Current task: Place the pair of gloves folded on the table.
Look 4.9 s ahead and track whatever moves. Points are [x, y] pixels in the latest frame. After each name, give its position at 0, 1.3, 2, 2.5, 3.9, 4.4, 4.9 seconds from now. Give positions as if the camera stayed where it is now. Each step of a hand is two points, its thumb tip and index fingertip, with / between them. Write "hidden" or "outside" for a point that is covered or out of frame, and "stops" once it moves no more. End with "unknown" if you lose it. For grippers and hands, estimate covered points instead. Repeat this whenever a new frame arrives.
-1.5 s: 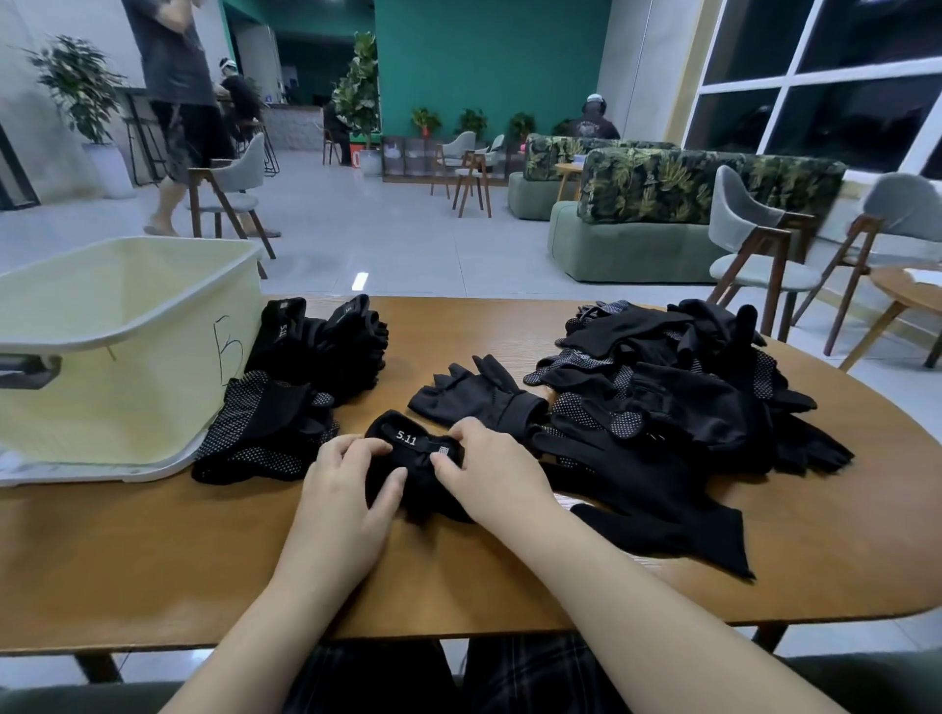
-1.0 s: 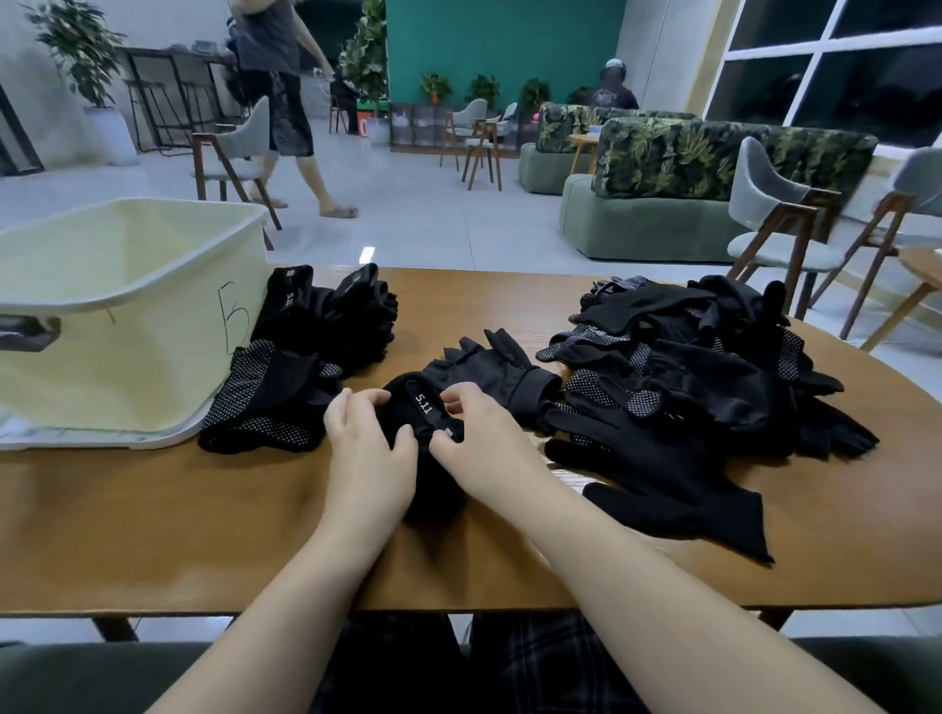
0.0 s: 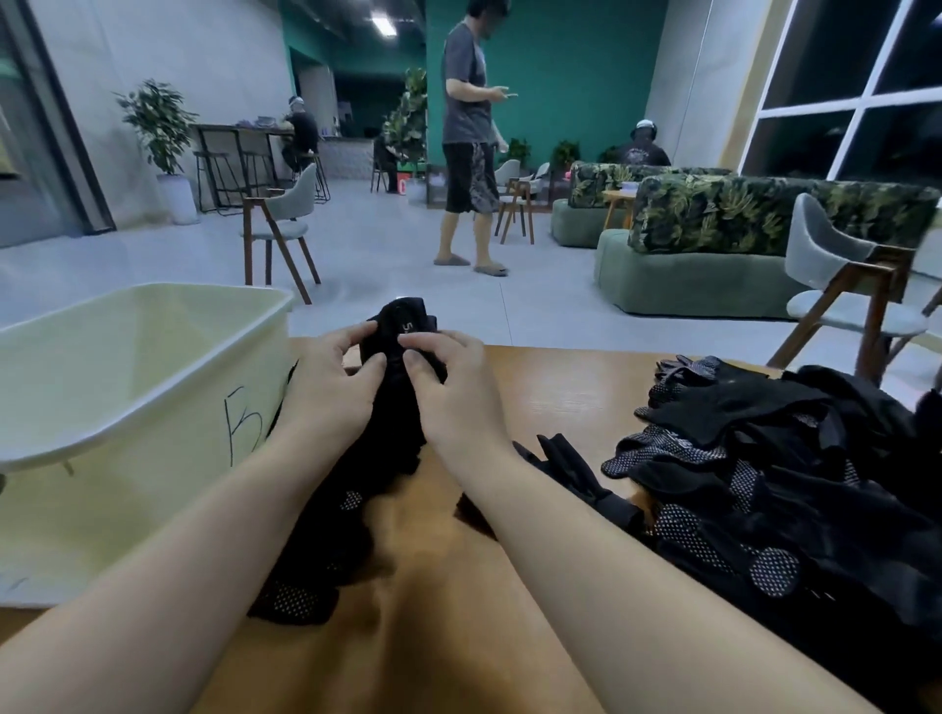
folded pair of black 5.11 gloves: [400, 342] [442, 338] [447, 388] [447, 391] [447, 351] [415, 353] [402, 367]
left hand: [380, 351]/[383, 322] [391, 374]/[362, 361] [395, 369]/[374, 332] [405, 378]/[413, 370] [387, 426]/[396, 404] [351, 407]/[354, 365] [339, 391]/[377, 363]
right hand: [410, 349]/[394, 331] [465, 345]/[458, 314] [468, 388]/[457, 362] [464, 393]/[451, 366] [471, 357]/[464, 325] [429, 352]/[426, 326] [405, 378]/[403, 363]

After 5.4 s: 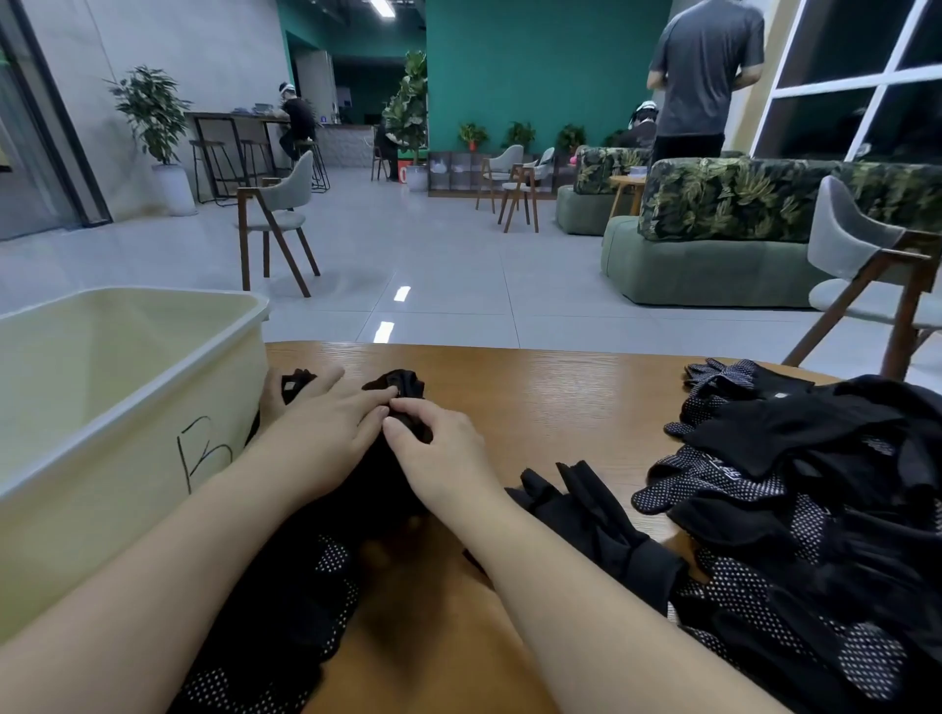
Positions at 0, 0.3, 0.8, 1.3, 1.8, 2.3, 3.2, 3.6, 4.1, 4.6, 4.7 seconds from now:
folded pair of black 5.11 gloves: [397, 400] [392, 414] [378, 402] [376, 391] [384, 387] stops
black fingerless glove: [592, 530] [592, 530] [592, 530] [592, 530] [592, 530] [592, 530] [600, 578] [599, 615] outside hidden hidden
left hand: [380, 394]/[400, 375] [373, 413]/[396, 397] [371, 425]/[373, 390] [356, 421]/[375, 375] [359, 412]/[377, 358] [375, 435]/[389, 381] [592, 620]/[595, 538] [639, 668]/[598, 563] [535, 667]/[518, 693] outside outside
right hand: [383, 415]/[382, 395] [385, 426]/[386, 407] [398, 420]/[387, 396] [384, 430]/[388, 375] [416, 446]/[407, 375] [435, 454]/[429, 383] [667, 630]/[626, 550] [781, 701]/[727, 655] [769, 685]/[726, 623] outside/[887, 643] outside/[907, 627]

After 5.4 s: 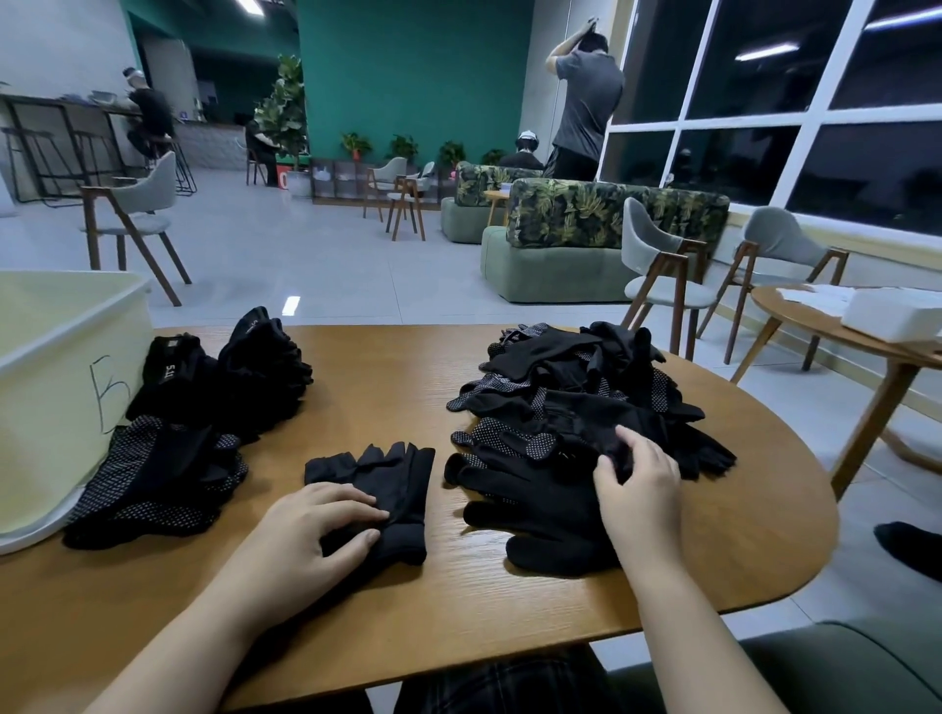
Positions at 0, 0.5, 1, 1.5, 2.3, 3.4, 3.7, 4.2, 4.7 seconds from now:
black fingerless glove: [377, 501] [377, 501] [377, 501] [377, 501] [377, 501] [377, 501] [377, 501] [339, 583] [333, 589]
black fingerless 5.11 glove: [596, 423] [600, 424] [538, 435] [536, 451] [431, 411] [367, 492] [369, 502] stops
left hand: [374, 536]/[394, 521] [375, 533]/[395, 535] [497, 498]/[490, 415] [495, 433]/[506, 423] [427, 355]/[440, 338] [348, 519]/[360, 492] [345, 520]/[354, 483] [322, 492]/[367, 472] [354, 505]/[370, 493]
right hand: [605, 457]/[616, 431] [631, 434]/[632, 415] [567, 406]/[570, 393] [573, 457]/[578, 426] [452, 431]/[471, 386] [391, 498]/[396, 446] [385, 505]/[396, 462] [401, 501]/[395, 460] [381, 517]/[385, 467]

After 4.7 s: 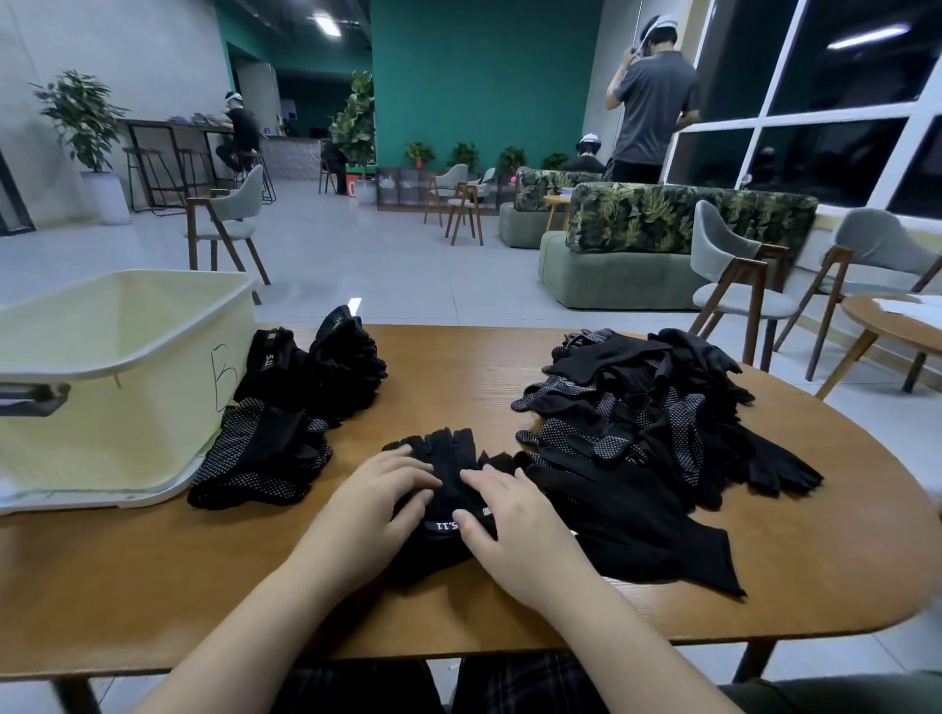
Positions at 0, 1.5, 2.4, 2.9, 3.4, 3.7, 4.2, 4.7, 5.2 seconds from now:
black fingerless glove: [434, 554] [409, 488] [396, 475] [428, 434] [404, 380] [400, 377] [403, 376] [413, 377] [413, 377]
black fingerless 5.11 glove: [446, 489] [411, 475] [396, 467] [432, 429] [408, 375] [404, 372] [405, 371] [414, 373] [414, 373]
left hand: [429, 491]/[443, 482] [389, 489]/[399, 443] [384, 503]/[382, 468] [377, 496]/[388, 481] [371, 491]/[384, 474] [373, 491]/[385, 478] [380, 496]/[391, 484] [411, 522]/[423, 462] [495, 532]/[491, 472]
right hand: [454, 504]/[457, 458] [434, 454]/[443, 440] [426, 469]/[411, 462] [429, 453]/[436, 429] [414, 409]/[414, 379] [410, 412]/[407, 371] [419, 411]/[413, 366] [470, 451]/[460, 403] [641, 516]/[616, 489]

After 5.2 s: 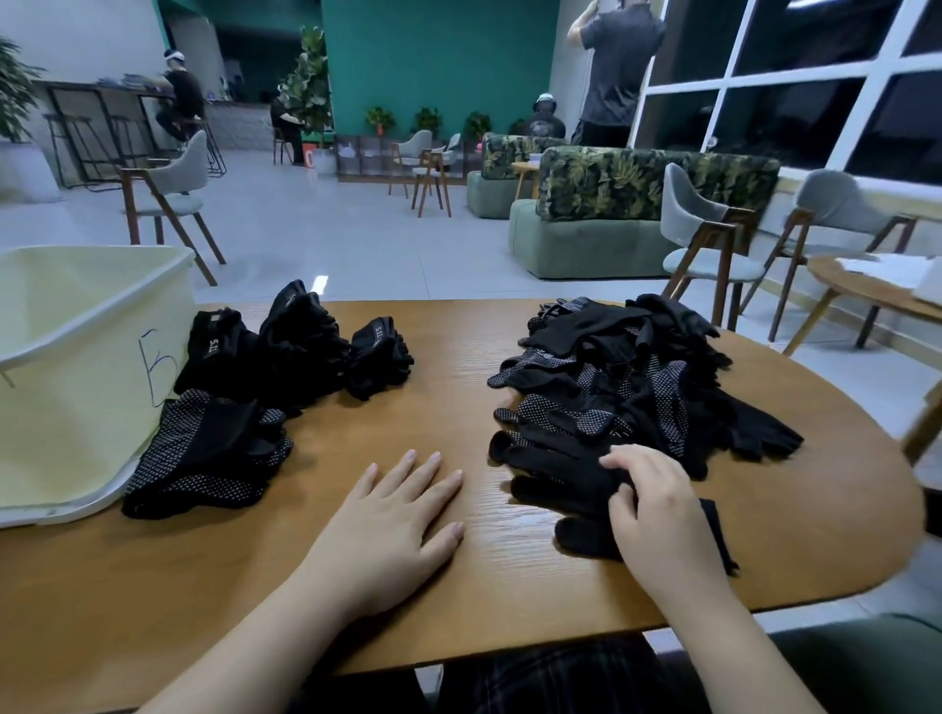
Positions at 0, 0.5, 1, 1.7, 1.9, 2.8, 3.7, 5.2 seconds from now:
black full-finger knit glove: [586, 493] [591, 507] [559, 524] [448, 533] [441, 540] [449, 542] [432, 542] [437, 506]
left hand: [476, 524]/[468, 455] [573, 525]/[555, 507] [494, 492]/[493, 491] [376, 467]/[380, 417] [370, 490]/[379, 438] [418, 468]/[433, 464] [395, 494]/[405, 461] [413, 435]/[401, 416]
right hand: [628, 492]/[602, 465] [624, 502]/[603, 493] [582, 504]/[558, 487] [527, 503]/[511, 483] [477, 508]/[461, 488] [468, 516]/[461, 502] [439, 532]/[422, 488] [508, 433]/[485, 414]

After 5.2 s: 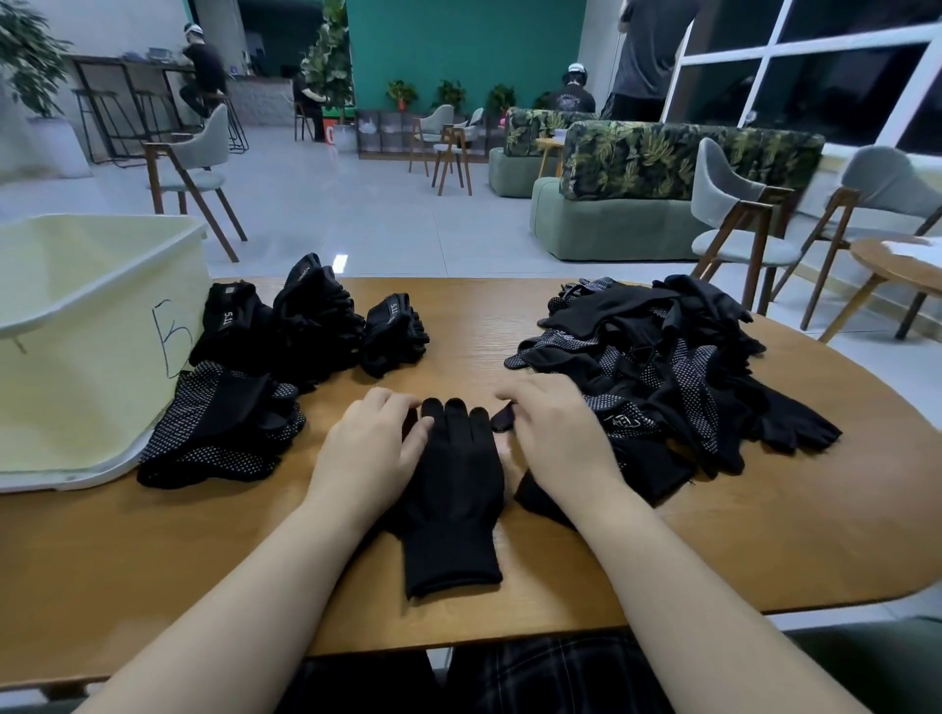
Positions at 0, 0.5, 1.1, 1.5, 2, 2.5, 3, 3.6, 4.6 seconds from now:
black glove with white grip dots: [539, 478] [539, 478] [575, 459] [579, 444] [582, 385] [550, 331] [515, 305] [463, 463] [444, 496]
left hand: [427, 414]/[415, 395] [461, 495]/[474, 437] [570, 512]/[577, 455] [563, 482]/[563, 476] [529, 368]/[547, 363] [498, 296]/[526, 272] [488, 290]/[512, 278] [446, 479]/[480, 456] [455, 586]/[446, 554]
right hand: [525, 415]/[502, 394] [616, 428]/[626, 391] [661, 424]/[633, 392] [592, 434]/[572, 429] [615, 419]/[588, 373] [561, 316]/[548, 303] [507, 329]/[511, 298] [504, 409]/[470, 412] [522, 469]/[476, 448]

